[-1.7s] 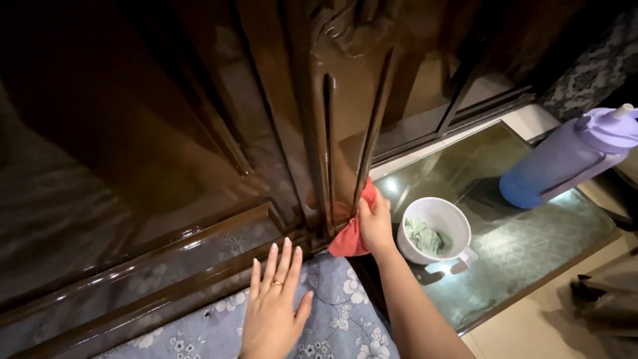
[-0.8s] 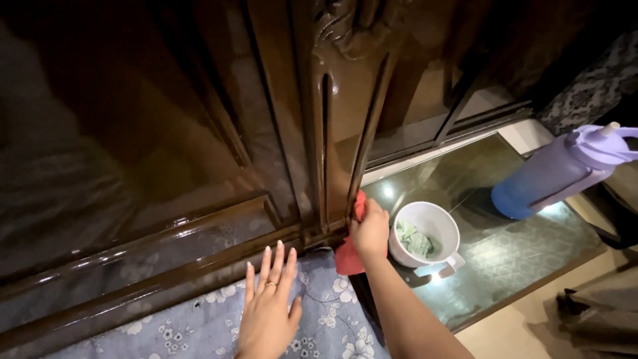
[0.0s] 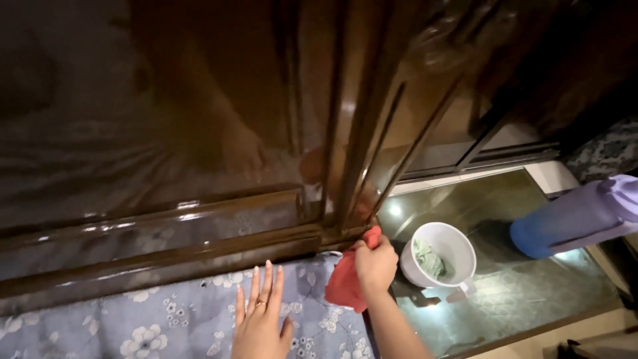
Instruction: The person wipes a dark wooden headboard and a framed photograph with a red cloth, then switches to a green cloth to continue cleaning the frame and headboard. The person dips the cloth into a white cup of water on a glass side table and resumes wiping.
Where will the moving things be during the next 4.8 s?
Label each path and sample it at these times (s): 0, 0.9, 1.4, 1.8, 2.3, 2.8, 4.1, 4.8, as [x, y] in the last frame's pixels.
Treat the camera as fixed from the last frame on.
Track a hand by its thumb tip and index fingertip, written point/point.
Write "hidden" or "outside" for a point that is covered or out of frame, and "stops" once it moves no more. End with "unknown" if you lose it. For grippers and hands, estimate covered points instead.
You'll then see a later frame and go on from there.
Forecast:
red cloth: [347, 278] [343, 321] outside outside [504, 317] [487, 299] stops
green and white striped cloth: [429, 260] [429, 260] [429, 260] [429, 260] [429, 260] [406, 258] [420, 271] [421, 250]
left hand: [287, 324]/[278, 272] [278, 319]/[288, 269] [325, 332]/[346, 282] [370, 341]/[389, 289] [397, 329]/[414, 282] [396, 313]/[411, 271] [415, 285]/[393, 252] [411, 284]/[394, 258]
right hand: [363, 245]/[369, 243] [359, 291]/[357, 289] outside outside [551, 314]/[562, 308] [406, 278]/[397, 258] [409, 262]/[411, 265] [420, 262]/[416, 249]

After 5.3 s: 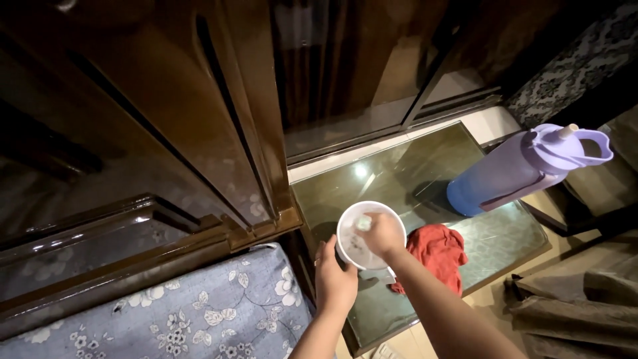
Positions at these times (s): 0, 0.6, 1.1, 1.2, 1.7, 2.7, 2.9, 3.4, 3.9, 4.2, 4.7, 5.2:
green and white striped cloth: [363, 224] [366, 223] [362, 224] [370, 226] [401, 244] [484, 269] [495, 269] [540, 257] [585, 320] [481, 356] outside hidden
left hand: [349, 267]/[334, 240] [346, 267]/[342, 235] [336, 269]/[341, 235] [330, 271]/[338, 234] [337, 275]/[361, 236] [395, 273]/[418, 222] [396, 273]/[421, 221] [419, 264]/[434, 207] [411, 288]/[417, 215] [375, 350]/[378, 262] unknown
right hand: [356, 231]/[366, 221] [363, 221]/[374, 234] [352, 235]/[361, 219] [358, 235]/[366, 220] [382, 251]/[409, 231] [463, 278]/[500, 247] [474, 280]/[504, 248] [515, 263]/[539, 237] [537, 274]/[552, 275] [468, 323]/[485, 285] outside unknown

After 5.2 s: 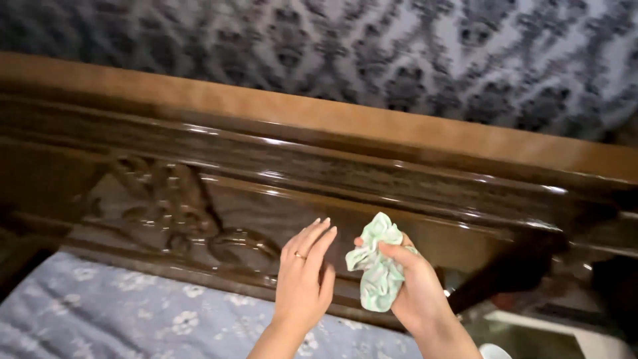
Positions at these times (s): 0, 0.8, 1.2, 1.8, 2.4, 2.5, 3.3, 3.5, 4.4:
green and white striped cloth: [378, 262] [292, 200] [301, 162] outside outside outside outside outside outside
left hand: [328, 265]/[335, 231] [280, 205]/[279, 185] [263, 157]/[253, 147] [174, 37]/outside outside outside outside outside outside
right hand: [386, 249]/[377, 230] [288, 197]/[279, 172] [299, 140]/[296, 133] outside outside outside outside outside outside

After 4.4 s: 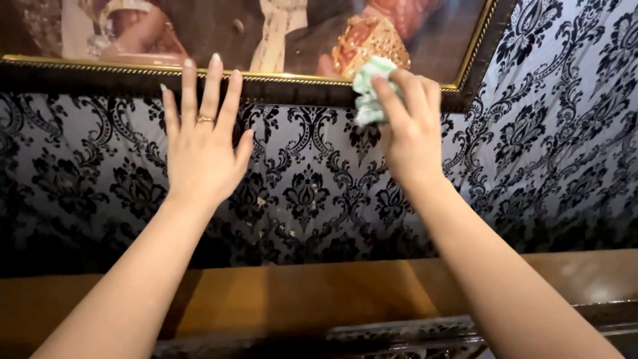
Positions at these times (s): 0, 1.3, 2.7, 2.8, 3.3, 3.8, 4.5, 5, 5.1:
green and white striped cloth: [373, 90] [400, 87] [272, 108] [275, 109] [331, 117] [312, 124] [251, 121] [314, 120] [284, 118]
left hand: [250, 130]/[235, 72] [256, 134]/[240, 75] [229, 164]/[220, 98] [228, 162]/[219, 99] [198, 153]/[177, 97] [160, 161]/[134, 105] [142, 167]/[128, 110] [151, 169]/[135, 112] [152, 170]/[137, 112]
right hand: [387, 96]/[375, 76] [408, 89]/[404, 72] [284, 117]/[268, 91] [280, 110]/[270, 90] [348, 136]/[325, 104] [326, 131]/[304, 110] [266, 124]/[239, 106] [323, 128]/[305, 109] [291, 121]/[277, 107]

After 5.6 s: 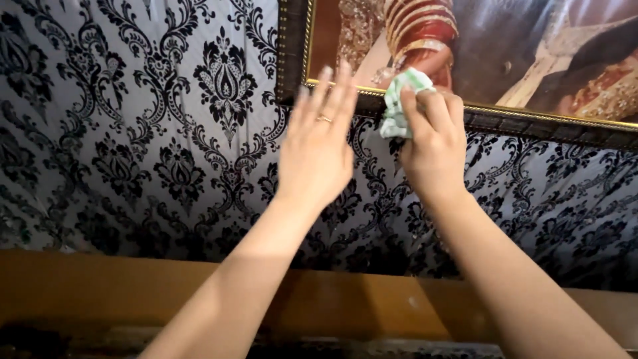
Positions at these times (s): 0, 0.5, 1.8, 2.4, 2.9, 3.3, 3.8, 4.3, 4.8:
green and white striped cloth: [404, 102] [478, 98] [432, 95] [393, 86] [367, 96] [402, 102] [372, 83] [369, 79] [361, 81]
left hand: [338, 135]/[351, 77] [314, 126]/[320, 65] [300, 125]/[311, 57] [295, 128]/[313, 49] [314, 134]/[322, 66] [328, 138]/[332, 69] [341, 122]/[324, 68] [362, 122]/[365, 78] [365, 116]/[355, 60]
right hand: [412, 119]/[405, 88] [483, 103]/[486, 82] [439, 96]/[436, 84] [395, 81]/[396, 70] [383, 107]/[369, 84] [409, 111]/[410, 94] [362, 90]/[383, 80] [358, 105]/[371, 93] [396, 115]/[380, 79]

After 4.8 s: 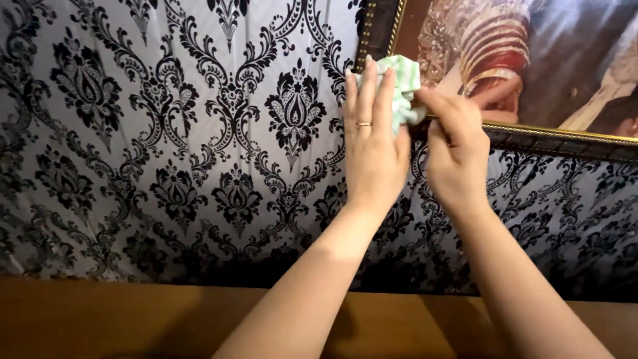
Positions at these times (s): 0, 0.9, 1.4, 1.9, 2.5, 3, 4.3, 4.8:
green and white striped cloth: [398, 92] [398, 116] [420, 53] [418, 47] [424, 62] [426, 46] outside [427, 49]
left hand: [397, 125]/[391, 71] [402, 137]/[402, 89] [423, 70]/[423, 7] [417, 70]/[419, 6] [423, 81]/[421, 21] [427, 67]/outside outside [419, 76]/[425, 4]
right hand: [434, 126]/[420, 91] [427, 130]/[437, 86] [423, 136]/[435, 90] [426, 139]/[439, 90] [449, 61]/[474, 5] outside outside outside

